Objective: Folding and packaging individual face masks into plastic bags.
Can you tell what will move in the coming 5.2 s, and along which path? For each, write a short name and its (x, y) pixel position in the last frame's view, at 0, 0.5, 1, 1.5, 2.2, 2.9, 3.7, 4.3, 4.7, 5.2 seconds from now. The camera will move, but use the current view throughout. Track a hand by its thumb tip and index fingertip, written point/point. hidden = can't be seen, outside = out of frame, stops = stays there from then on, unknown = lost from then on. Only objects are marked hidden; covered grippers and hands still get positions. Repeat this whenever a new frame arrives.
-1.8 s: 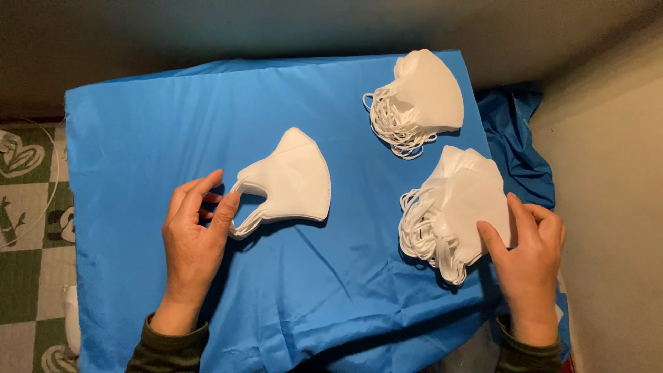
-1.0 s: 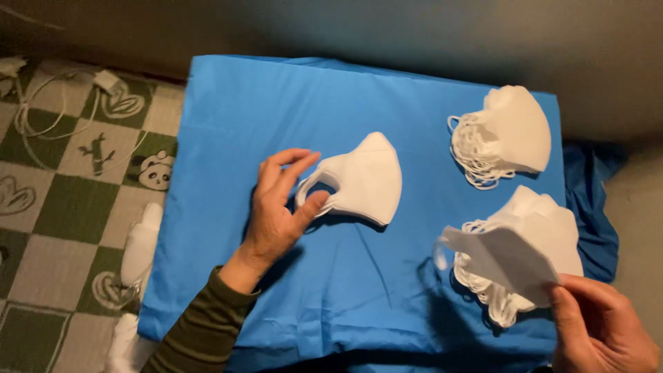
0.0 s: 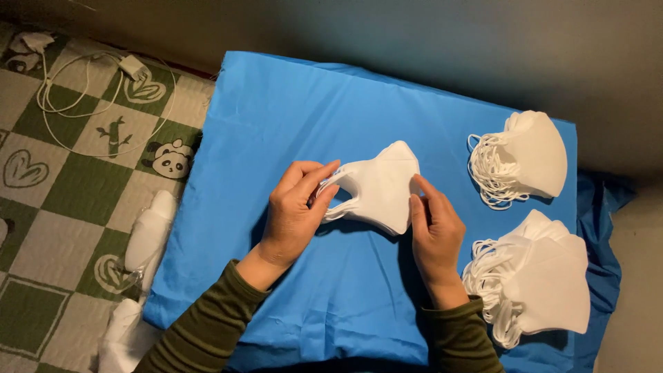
white face mask: hidden hidden (572, 289) (557, 295) (522, 292) (395, 189) (387, 192) (412, 190) stops
white face mask: hidden hidden hidden hidden hidden hidden hidden (552, 278) (546, 295) (549, 295)
left hand: (336, 186)/(339, 162) (332, 192)/(339, 173) (343, 195)/(337, 166) (347, 193)/(337, 165) (373, 229)/(370, 178) (339, 184)/(342, 162) (333, 190)/(343, 170) (343, 193)/(338, 168) (345, 194)/(337, 169) (348, 196)/(340, 164)
right hand: (416, 196)/(416, 176) (417, 199)/(406, 180) (451, 279)/(467, 252) (556, 308)/(596, 295) (557, 346)/(559, 322) (425, 210)/(437, 183) (412, 206)/(408, 187) (544, 296)/(559, 278) (560, 307)/(593, 293) (590, 324)/(599, 320)

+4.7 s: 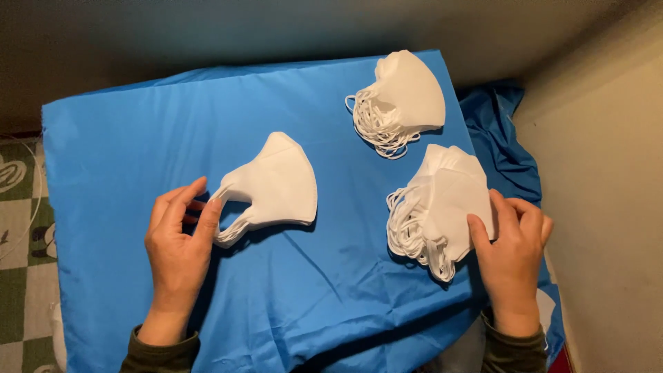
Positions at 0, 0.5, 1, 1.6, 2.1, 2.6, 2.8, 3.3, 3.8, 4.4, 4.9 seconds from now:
white face mask: (458, 212) (453, 214) (297, 189) (271, 183) (271, 183) (278, 183) (278, 183) (278, 183) (278, 183) hidden hidden
white face mask: hidden hidden hidden hidden hidden (451, 208) (451, 208) (455, 210) (367, 253) (265, 177) (270, 182)
left hand: (221, 206)/(205, 183) (222, 207)/(200, 179) (236, 237)/(222, 190) (208, 202)/(204, 181) (213, 208)/(213, 180) (221, 209)/(199, 179) (222, 206)/(202, 177) (223, 205)/(198, 174) (239, 256)/(231, 189) (209, 196)/(200, 180) (217, 203)/(210, 181)
right hand: (472, 219)/(492, 194) (490, 226)/(494, 220) (340, 203)/(337, 165) (306, 181)/(296, 161) (299, 181)/(287, 167) (377, 235)/(378, 206) (464, 221)/(482, 193) (468, 222)/(492, 202) (429, 265)/(414, 241) (312, 177)/(312, 142) (305, 179)/(291, 161)

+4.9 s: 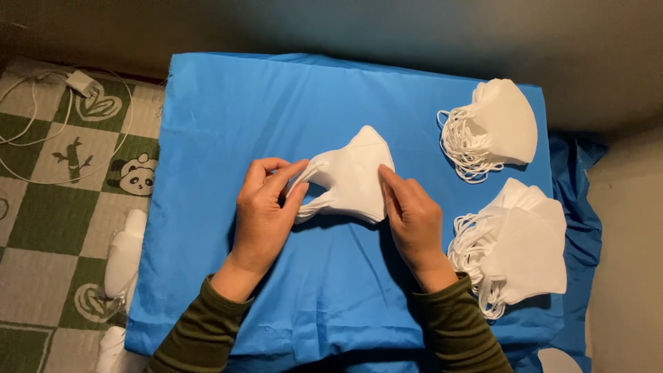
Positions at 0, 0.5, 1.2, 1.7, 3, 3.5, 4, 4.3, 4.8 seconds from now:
white face mask: hidden (535, 249) (524, 256) (527, 263) (358, 177) (356, 177) (366, 179) stops
left hand: (305, 184)/(308, 162) (309, 187)/(301, 158) (312, 188)/(298, 157) (316, 196)/(296, 155) (308, 185)/(312, 160) (311, 185)/(308, 158) (314, 182)/(297, 154) stops
right hand: (388, 183)/(380, 163) (434, 208)/(443, 176) (529, 268)/(559, 248) (558, 286)/(564, 277) (387, 181)/(382, 164) (388, 180)/(383, 163) (509, 267)/(550, 244) (504, 270)/(550, 246) (541, 279)/(548, 271)

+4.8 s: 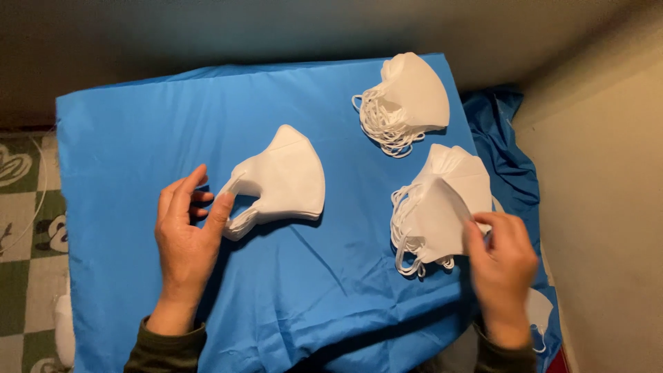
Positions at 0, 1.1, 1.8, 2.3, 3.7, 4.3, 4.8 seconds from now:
stack of white face masks: (285, 181) (285, 181) (285, 181) (285, 181) (280, 175) (280, 179) (268, 233)
white face mask: (441, 218) (273, 178) (286, 178) (286, 178) hidden hidden hidden
white face mask: hidden (446, 208) (446, 208) (445, 217) (280, 169) hidden hidden
left hand: (231, 199)/(205, 169) (221, 199)/(212, 176) (230, 201)/(211, 174) (234, 205)/(211, 175) (223, 180)/(198, 156) (288, 160)/(273, 154) (252, 251)/(237, 203)
right hand: (471, 226)/(475, 218) (310, 170)/(303, 152) (392, 231)/(397, 201) (452, 229)/(472, 203) (299, 178)/(319, 137) (291, 187)/(309, 140) (306, 254)/(294, 203)

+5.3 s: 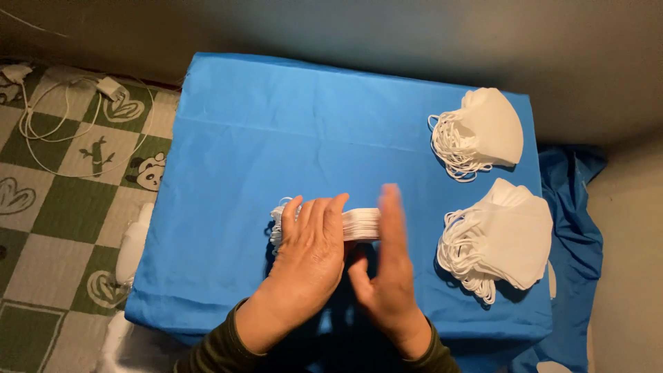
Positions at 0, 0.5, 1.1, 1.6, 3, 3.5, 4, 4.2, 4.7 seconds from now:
stack of white face masks: (344, 225) (349, 227) (354, 233) (365, 219) (349, 213) stops
clear plastic bag: hidden hidden hidden hidden hidden hidden (589, 211) (371, 122) (320, 125)
left hand: (338, 241)/(344, 195) (341, 238)/(350, 199) (347, 244)/(357, 214) (308, 239)/(310, 205) (281, 225)/(282, 205) (282, 227)/(283, 207) (285, 210)/(283, 181) (311, 225)/(310, 139) (264, 140)/(247, 112)
right hand: (358, 257)/(382, 202) (371, 250)/(416, 193) (368, 261)/(371, 224) (383, 234)/(402, 205) unknown

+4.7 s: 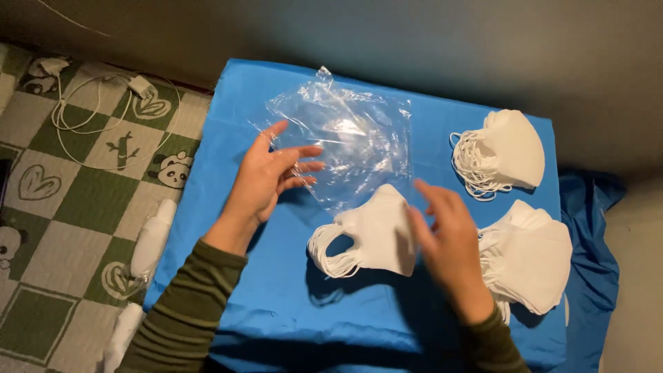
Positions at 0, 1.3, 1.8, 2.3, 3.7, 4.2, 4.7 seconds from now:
stack of white face masks: (375, 234) (375, 234) (375, 234) (373, 236) (346, 212) (345, 207) (341, 206)
left hand: (292, 152)/(278, 122) (326, 184)/(343, 150) (324, 183)/(338, 155) (341, 188)/(342, 155) (342, 188)/(347, 153) (341, 198)/(304, 136) (345, 194)/(304, 140)

